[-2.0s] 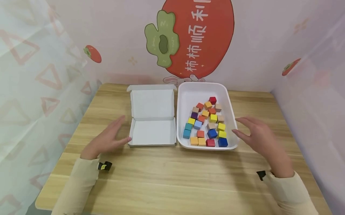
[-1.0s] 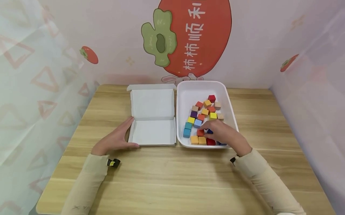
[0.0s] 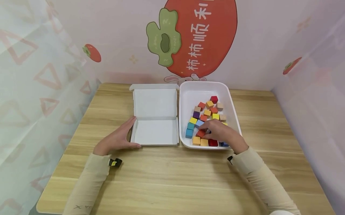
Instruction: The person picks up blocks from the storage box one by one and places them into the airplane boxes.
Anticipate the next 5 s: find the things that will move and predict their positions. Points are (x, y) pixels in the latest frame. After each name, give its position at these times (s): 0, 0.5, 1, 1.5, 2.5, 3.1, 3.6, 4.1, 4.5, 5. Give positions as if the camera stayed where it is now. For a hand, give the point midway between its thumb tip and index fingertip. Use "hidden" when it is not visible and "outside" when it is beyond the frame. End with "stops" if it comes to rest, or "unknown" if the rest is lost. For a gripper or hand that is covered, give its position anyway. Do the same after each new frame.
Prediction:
orange-red block: (201, 134) (200, 131) (175, 122) (145, 123) (138, 122) stops
right hand: (200, 135) (200, 133) (175, 125) (145, 125) (139, 122) (143, 127) (179, 125) (197, 137) (195, 143) (195, 141)

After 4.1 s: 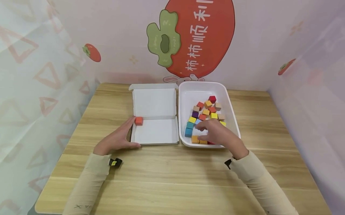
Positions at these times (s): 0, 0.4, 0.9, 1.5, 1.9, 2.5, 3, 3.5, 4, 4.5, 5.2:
light orange block: (195, 140) (195, 140) (196, 137) (191, 125) (166, 122) (139, 125) stops
right hand: (196, 135) (194, 141) (195, 139) (191, 128) (166, 124) (139, 128) (140, 126) (140, 126) (152, 124) (194, 128) (203, 142)

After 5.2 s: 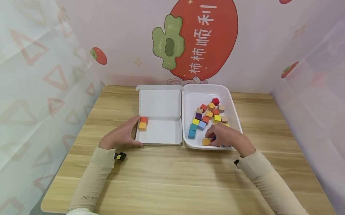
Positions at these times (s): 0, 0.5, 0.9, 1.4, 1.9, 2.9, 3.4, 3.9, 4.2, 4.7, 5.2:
light orange block: (206, 142) (206, 141) (203, 133) (183, 127) (155, 130) (144, 131) stops
right hand: (206, 144) (206, 143) (203, 135) (182, 130) (154, 133) (146, 134) (143, 133) (176, 128) (204, 132) (217, 143) (217, 146)

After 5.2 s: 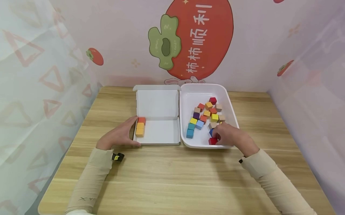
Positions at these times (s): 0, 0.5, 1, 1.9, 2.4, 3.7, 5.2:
red block: (213, 141) (208, 132) (185, 127) (146, 136) (144, 138) (139, 138) (139, 138)
right hand: (215, 144) (209, 135) (186, 130) (146, 139) (144, 140) (155, 134) (224, 138)

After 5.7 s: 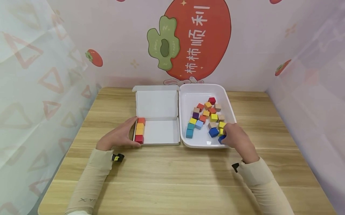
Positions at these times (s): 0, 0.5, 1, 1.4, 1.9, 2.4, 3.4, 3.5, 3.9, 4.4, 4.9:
dark blue block: (222, 139) (211, 130) (183, 126) (159, 127) (147, 122) stops
right hand: (223, 139) (209, 131) (180, 128) (155, 130) (146, 124) (145, 121) (174, 121) (184, 120) (217, 125) (224, 135) (224, 136)

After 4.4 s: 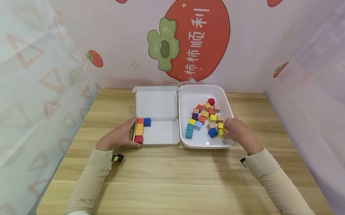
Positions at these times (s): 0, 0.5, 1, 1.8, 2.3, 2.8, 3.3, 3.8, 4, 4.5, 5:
yellow block: (222, 133) (221, 133) (221, 130) (193, 123) (166, 124) (149, 129) stops
right hand: (223, 135) (224, 136) (222, 132) (193, 127) (165, 126) (149, 131) (148, 128) (148, 128) (150, 128) (187, 123) (216, 128)

